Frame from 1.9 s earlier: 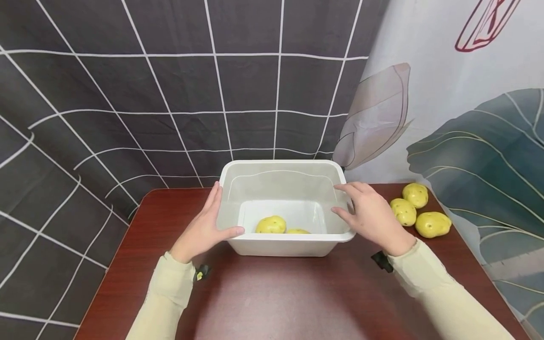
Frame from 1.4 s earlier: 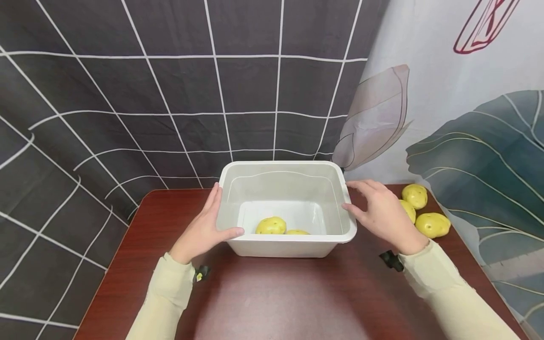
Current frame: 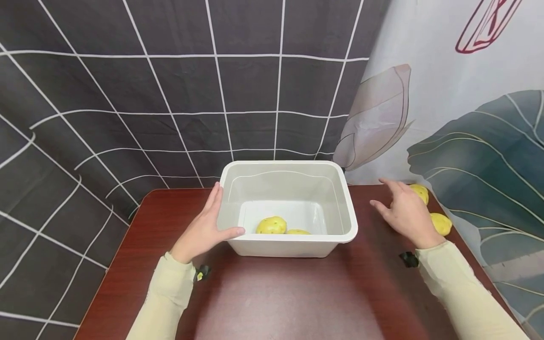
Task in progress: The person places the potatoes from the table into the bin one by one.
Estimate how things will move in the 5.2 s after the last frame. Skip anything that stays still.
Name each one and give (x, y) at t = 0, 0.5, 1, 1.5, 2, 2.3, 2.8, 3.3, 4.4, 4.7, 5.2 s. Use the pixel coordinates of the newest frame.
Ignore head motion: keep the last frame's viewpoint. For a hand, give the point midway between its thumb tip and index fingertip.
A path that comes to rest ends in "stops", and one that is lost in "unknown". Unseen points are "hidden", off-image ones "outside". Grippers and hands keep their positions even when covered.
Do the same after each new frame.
right hand: (382, 192) (392, 195) (398, 197) (402, 201) (403, 205) (404, 208) (407, 211) stops

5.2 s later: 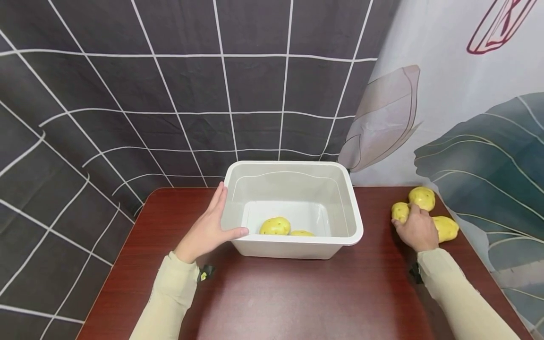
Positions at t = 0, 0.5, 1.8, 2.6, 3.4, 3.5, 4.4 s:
yellow potato: (401, 212) (402, 213) (399, 205) (394, 198) (388, 193) (387, 192) (378, 186)
right hand: (409, 216) (409, 214) (407, 204) (402, 196) (395, 191) (395, 190) (385, 188)

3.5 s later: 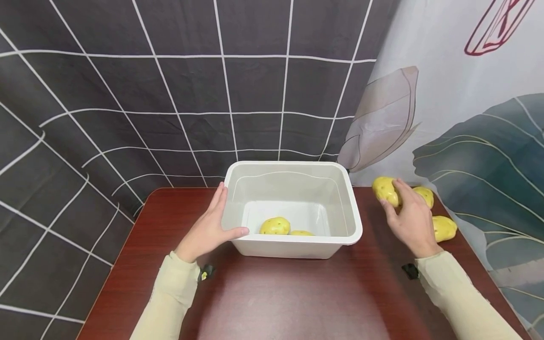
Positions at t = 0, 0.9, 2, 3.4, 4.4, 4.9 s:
yellow potato: (386, 192) (377, 186) (362, 190) (334, 205) (323, 213) (322, 217)
right hand: (394, 190) (384, 187) (370, 194) (341, 210) (330, 219) (329, 220)

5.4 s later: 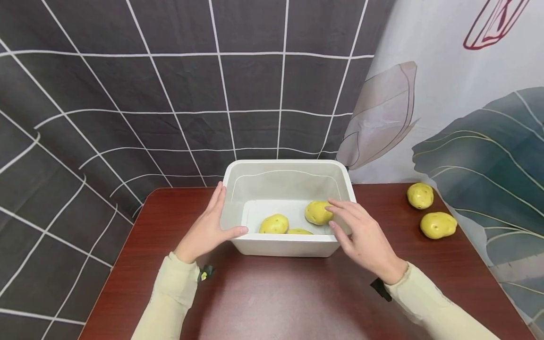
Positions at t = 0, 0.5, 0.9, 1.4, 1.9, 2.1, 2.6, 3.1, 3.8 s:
right hand: (333, 217) (345, 212) (355, 209) (365, 207) (378, 201) (384, 200) (397, 195) (408, 196) (415, 194)

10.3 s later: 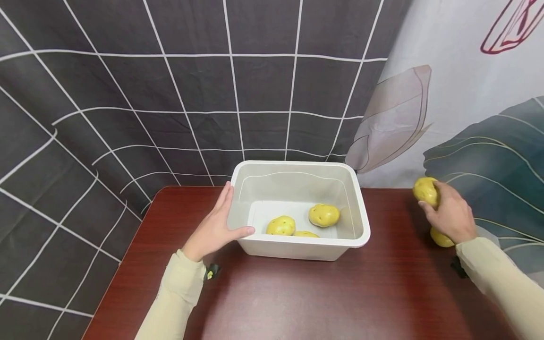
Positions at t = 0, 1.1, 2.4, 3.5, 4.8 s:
yellow potato: (427, 192) (413, 189) (399, 190) (388, 190) (369, 193)
right hand: (434, 191) (420, 190) (407, 194) (395, 197) (377, 201)

